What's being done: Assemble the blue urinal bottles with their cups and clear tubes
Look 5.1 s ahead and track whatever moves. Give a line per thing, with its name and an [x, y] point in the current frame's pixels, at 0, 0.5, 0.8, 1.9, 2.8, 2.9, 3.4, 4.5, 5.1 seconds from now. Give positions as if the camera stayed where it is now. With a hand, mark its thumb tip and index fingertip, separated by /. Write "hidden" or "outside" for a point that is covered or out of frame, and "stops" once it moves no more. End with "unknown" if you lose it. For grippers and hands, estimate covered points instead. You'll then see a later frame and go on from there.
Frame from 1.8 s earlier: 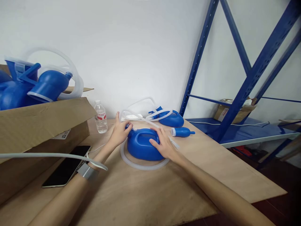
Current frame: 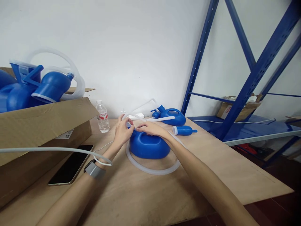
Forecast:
clear ribbed tube: [151, 172] [151, 172] [151, 172] [152, 176] [149, 183] [149, 183] [147, 192] [145, 183] [143, 180]

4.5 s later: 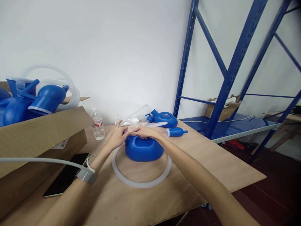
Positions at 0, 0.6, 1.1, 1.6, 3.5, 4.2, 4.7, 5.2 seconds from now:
blue urinal bottle: [143, 148] [144, 148] [139, 146] [130, 143] [119, 141] stops
clear ribbed tube: [141, 185] [140, 182] [140, 175] [132, 171] [116, 156] [119, 123] [116, 124] [116, 123]
blue urinal cup with white rim: [175, 132] [175, 132] [175, 132] [175, 132] hidden [152, 134] [151, 137] [150, 138]
left hand: [128, 131]/[126, 136] [128, 131]/[125, 126] [122, 136]/[119, 127] [113, 133]/[109, 125] [114, 127]/[118, 126] [128, 151]/[123, 160] [126, 154]/[118, 163] [125, 154]/[116, 162]
right hand: [130, 134]/[132, 137] [130, 133]/[132, 136] [153, 130]/[152, 129] [159, 147]/[157, 141] unknown

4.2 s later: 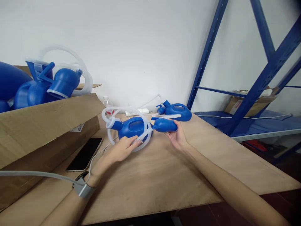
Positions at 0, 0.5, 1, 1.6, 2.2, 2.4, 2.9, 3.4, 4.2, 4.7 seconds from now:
blue urinal cup with white rim: [165, 126] [164, 128] [163, 129] [161, 129] [160, 130] [161, 130] [161, 133] [160, 133] [158, 137] [158, 136]
left hand: [141, 140]/[135, 148] [138, 143]/[130, 150] [136, 143]/[128, 149] [133, 143]/[129, 148] [135, 141]/[137, 133] [141, 143]/[137, 142] [140, 143]/[136, 147] [140, 144]/[135, 147] [140, 147]/[137, 149] [142, 148]/[138, 149]
right hand: [174, 119]/[169, 119] [173, 121]/[169, 120] [172, 121]/[169, 120] [170, 122]/[168, 121] [169, 124]/[168, 121] [169, 124]/[168, 122] [168, 127]/[168, 123] [168, 127]/[167, 124] [164, 131]/[166, 127] [163, 132]/[165, 128]

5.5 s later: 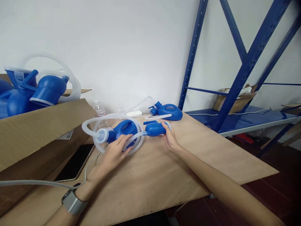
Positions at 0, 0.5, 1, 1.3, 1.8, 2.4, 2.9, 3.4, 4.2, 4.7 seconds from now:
blue urinal cup with white rim: [156, 129] [152, 131] [152, 131] [150, 132] [153, 130] [149, 133] stops
left hand: [132, 146]/[132, 136] [136, 141]/[131, 135] [137, 146]/[138, 135] [136, 143]/[136, 134] [140, 146]/[138, 143] [140, 142]/[141, 146] [139, 142]/[137, 153] [136, 143]/[134, 157] [140, 144]/[136, 155] [138, 142]/[135, 153]
right hand: [162, 122]/[160, 122] [159, 124]/[159, 123] [159, 125]/[159, 123] [158, 126]/[157, 124] [160, 124]/[159, 124] [157, 127]/[157, 125] stops

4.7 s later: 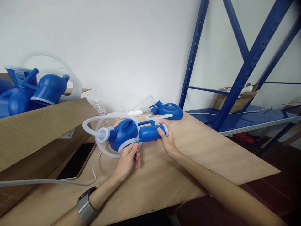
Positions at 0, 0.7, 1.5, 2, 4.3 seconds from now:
blue urinal bottle: [123, 134] [123, 134] [123, 134] [123, 134] [141, 134]
clear ribbed tube: [119, 116] [119, 115] [122, 115] [141, 122] [140, 149]
blue urinal cup with white rim: [150, 133] [150, 135] [162, 124] [186, 119] [153, 125]
left hand: [140, 142]/[137, 152] [140, 143]/[136, 153] [143, 144]/[143, 147] [130, 139]/[129, 139] [131, 136]/[126, 126]
right hand: [158, 128]/[159, 124] [155, 128]/[155, 128] [166, 120]/[164, 121] [192, 122]/[185, 120] [165, 123]/[162, 121]

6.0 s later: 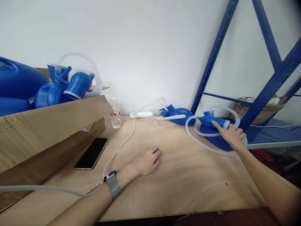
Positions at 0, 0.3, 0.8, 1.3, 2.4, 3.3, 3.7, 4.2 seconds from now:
blue urinal bottle: [218, 134] [211, 129] stops
clear ribbed tube: [206, 146] [199, 140] [216, 133] stops
blue urinal cup with white rim: [213, 122] [206, 118] [182, 125] stops
blue urinal bottle: [182, 116] [182, 116] [182, 116] [182, 116] [155, 122] [160, 121] [161, 125] [162, 138]
clear ribbed tube: [170, 117] [170, 117] [161, 124] [141, 145] [141, 134] [130, 139] [119, 177] [107, 195]
blue urinal cup with white rim: [165, 114] [165, 114] [165, 114] [149, 121] [140, 128] [140, 128] [142, 132] [140, 137]
left hand: [161, 160]/[164, 155] [159, 159]/[162, 155] [159, 160]/[162, 154] [136, 138]/[131, 121] [133, 133]/[125, 120] [117, 130]/[110, 127] [126, 131]/[128, 135] [138, 134]/[138, 128]
right hand: [214, 120]/[228, 125] [210, 118]/[229, 116] [168, 126]/[167, 124] [148, 151]/[143, 147] [143, 110]/[142, 109] [164, 127]/[166, 115] [150, 120]/[151, 116] [150, 125]/[150, 126]

